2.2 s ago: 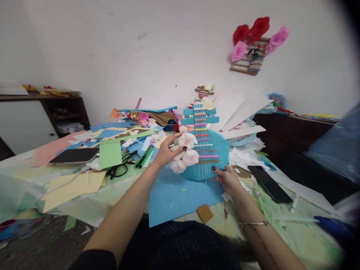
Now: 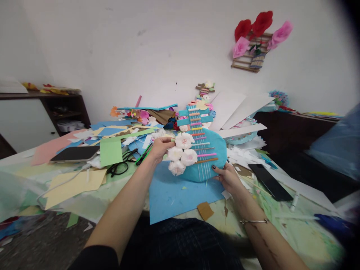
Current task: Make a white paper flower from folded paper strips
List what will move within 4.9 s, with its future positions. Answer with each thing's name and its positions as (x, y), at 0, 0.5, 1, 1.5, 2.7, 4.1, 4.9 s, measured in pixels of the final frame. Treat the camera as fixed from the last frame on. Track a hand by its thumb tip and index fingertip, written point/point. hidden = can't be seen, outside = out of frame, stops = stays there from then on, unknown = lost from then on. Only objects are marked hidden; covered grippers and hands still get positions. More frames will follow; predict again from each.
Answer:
blue paper lute with white flowers: (200, 151) (205, 148) (207, 147) (216, 140) (216, 141) (200, 138) (179, 128)
left hand: (177, 144)/(176, 141) (175, 137)/(176, 138) (178, 141)/(175, 140) (182, 151)/(180, 148) (187, 150)/(183, 145) (181, 157)/(180, 150) (168, 148)/(164, 144)
right hand: (212, 167)/(213, 161) (214, 165)/(216, 160) (215, 164)/(218, 159) (220, 161)/(222, 154) (220, 160)/(225, 155) (244, 158)/(242, 155) (238, 161)/(242, 161)

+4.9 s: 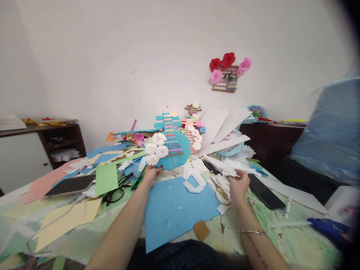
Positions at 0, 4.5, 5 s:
blue paper lute with white flowers: (172, 147) (178, 143) (178, 143)
left hand: (163, 168)/(159, 164) (160, 170)/(158, 165) (164, 176)/(166, 173)
right hand: (229, 173)/(232, 172) (188, 155)/(189, 151) unknown

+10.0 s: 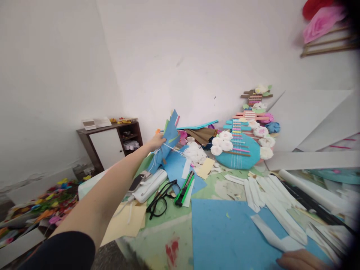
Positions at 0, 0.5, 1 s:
bunch of blue and green paper offcuts: (168, 141) (162, 159) (165, 157)
left hand: (165, 141)/(171, 140) (184, 153)/(184, 151) (199, 167)/(200, 170)

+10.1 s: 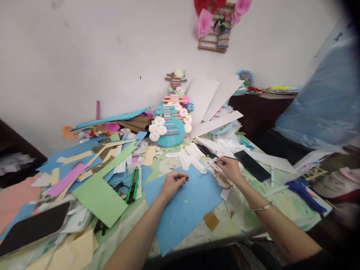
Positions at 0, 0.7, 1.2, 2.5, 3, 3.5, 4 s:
left hand: (189, 178)/(189, 178) (190, 176)/(193, 172) (191, 178)/(191, 180) (200, 234)/(206, 203) (161, 171)/(164, 165) (173, 165)/(172, 165) (174, 166)/(172, 166)
right hand: (217, 163)/(215, 163) (236, 154)/(218, 149) (192, 168)/(183, 167) (187, 168)/(186, 165) (187, 167)/(185, 168) stops

